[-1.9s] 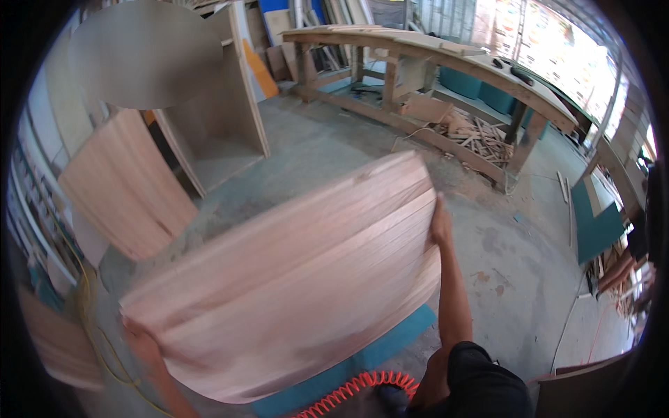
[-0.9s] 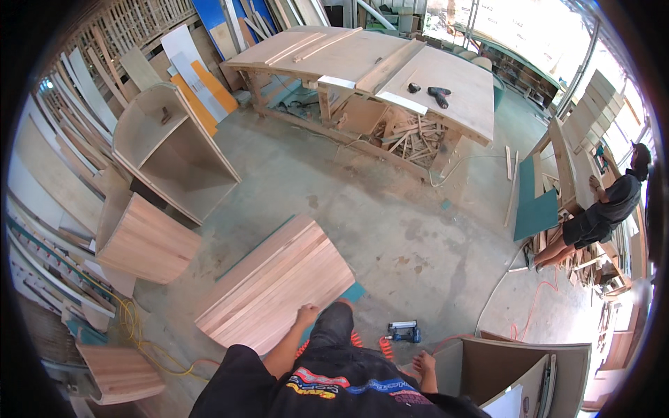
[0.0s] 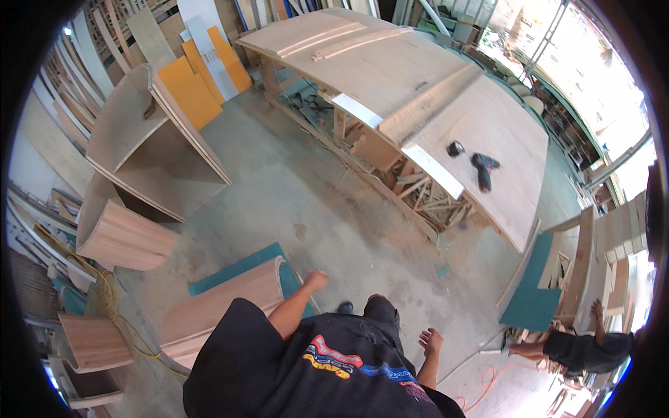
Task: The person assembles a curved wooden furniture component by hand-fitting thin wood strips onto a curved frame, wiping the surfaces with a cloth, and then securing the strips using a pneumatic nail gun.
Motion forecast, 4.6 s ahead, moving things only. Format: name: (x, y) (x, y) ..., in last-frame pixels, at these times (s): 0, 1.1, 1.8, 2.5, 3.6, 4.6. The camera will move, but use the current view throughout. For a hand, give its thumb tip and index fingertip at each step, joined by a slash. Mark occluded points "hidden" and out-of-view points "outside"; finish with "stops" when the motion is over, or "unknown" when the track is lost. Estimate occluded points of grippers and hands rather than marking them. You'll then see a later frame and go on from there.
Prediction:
thin wood strip: hidden (365, 39) (377, 44) (417, 69) (171, 237) (211, 331)
left hand: (328, 277)/(325, 279) (334, 72)/(333, 68) (342, 74)/(341, 74) (368, 94)/(366, 102) (255, 231)/(261, 235) (219, 326)/(219, 334)
right hand: (428, 331)/(425, 329) (372, 209)/(369, 214) (318, 186)/(317, 188) (277, 197)/(276, 198) (195, 245)/(201, 244) (194, 312)/(197, 311)

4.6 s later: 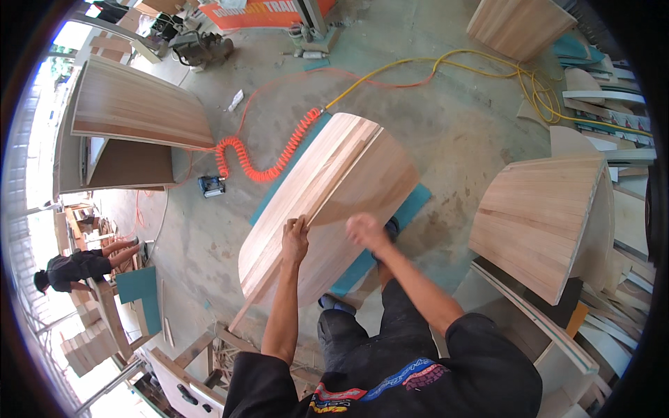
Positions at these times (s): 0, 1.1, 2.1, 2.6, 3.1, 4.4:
thin wood strip: (305, 223) (320, 197) (337, 177) (344, 169) (345, 169) (248, 293)
left hand: (306, 229)/(303, 217) (321, 210)/(317, 201) (349, 170)/(346, 163) (346, 173)/(343, 165) (346, 175)/(344, 167) (252, 292)/(260, 292)
right hand: (349, 224)/(348, 227) (378, 125)/(382, 129) (375, 128)/(380, 128) (374, 130)/(378, 129) (371, 135)/(382, 127) (274, 260)/(266, 254)

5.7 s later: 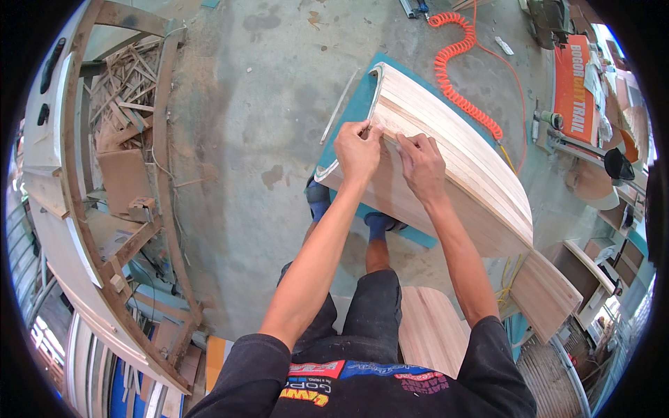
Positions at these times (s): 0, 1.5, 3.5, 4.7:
thin wood strip: (458, 183) (465, 189) (475, 199) (428, 218)
left hand: (380, 126)/(368, 123) (381, 137)/(385, 128) (361, 127)/(365, 122) (311, 150)/(306, 145)
right hand: (402, 151)/(400, 136) (485, 213)/(490, 205) (511, 236)/(511, 230) (472, 250)/(475, 245)

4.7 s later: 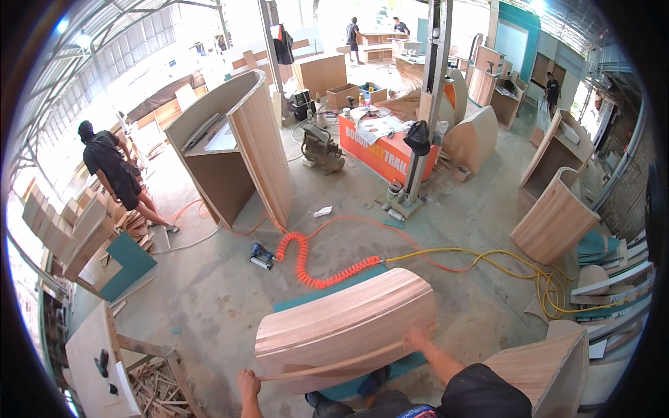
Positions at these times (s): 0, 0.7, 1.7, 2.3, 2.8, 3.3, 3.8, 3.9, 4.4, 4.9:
thin wood strip: (343, 363) (363, 374) outside outside outside hidden hidden hidden hidden hidden
left hand: (257, 379)/(254, 378) outside outside outside outside outside outside outside (161, 389)/(155, 381) (196, 378)/(195, 377)
right hand: (406, 341)/(406, 336) (390, 346)/(392, 348) (413, 391)/(415, 387) (339, 404)/(339, 397) (270, 403)/(263, 392) (211, 406)/(203, 401) outside/(282, 416) outside (278, 394)/(283, 394) (284, 394)/(291, 393)

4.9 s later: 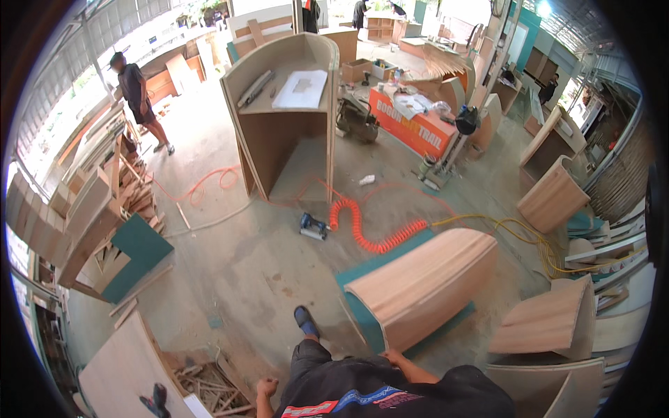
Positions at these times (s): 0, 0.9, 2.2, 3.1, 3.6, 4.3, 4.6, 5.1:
crumpled white glue bottle: (367, 180) (367, 180) (357, 180) (419, 157) (437, 168) (444, 166) (439, 170) (442, 172)
left hand: (278, 380)/(272, 381) (267, 283)/(265, 285) (286, 153)/(278, 157) (302, 109)/(292, 102) (316, 94)/(303, 94) stops
right hand: (378, 362)/(381, 360) (335, 286)/(337, 288) (355, 190)/(352, 185) (415, 159)/(418, 164) (440, 175)/(439, 177) (444, 165)/(450, 168) (442, 166)/(444, 173) (451, 169)/(453, 172)

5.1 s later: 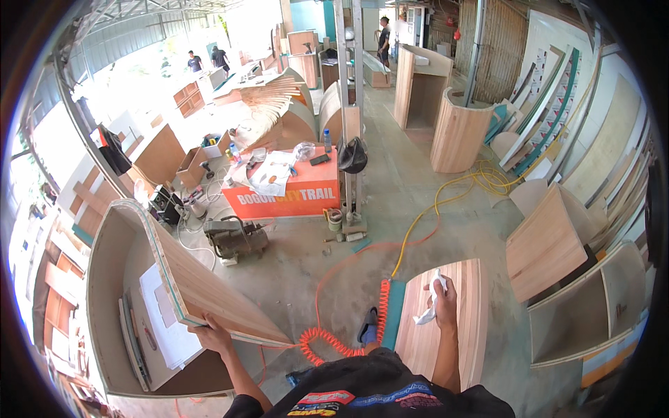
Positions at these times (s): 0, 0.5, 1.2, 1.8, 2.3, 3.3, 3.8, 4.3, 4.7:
crumpled white glue bottle: (434, 299) (431, 311) (468, 326) (486, 336) (479, 284) (481, 284) (484, 285) (480, 320) (478, 332)
left hand: (204, 312)/(192, 321) (204, 311)/(192, 320) (204, 309)/(193, 323) (193, 311)/(184, 333) (192, 339)/(178, 348) (327, 323)/(322, 328) (334, 325)/(328, 330) (320, 335)/(316, 337) (292, 371)/(290, 373)
right hand: (437, 280)/(436, 275) (442, 294)/(434, 288) (477, 308)/(474, 307) (491, 318)/(488, 321) (475, 276)/(479, 275) (478, 283)/(481, 283) (479, 281)/(480, 282) (477, 316)/(480, 316) (475, 327)/(478, 327)

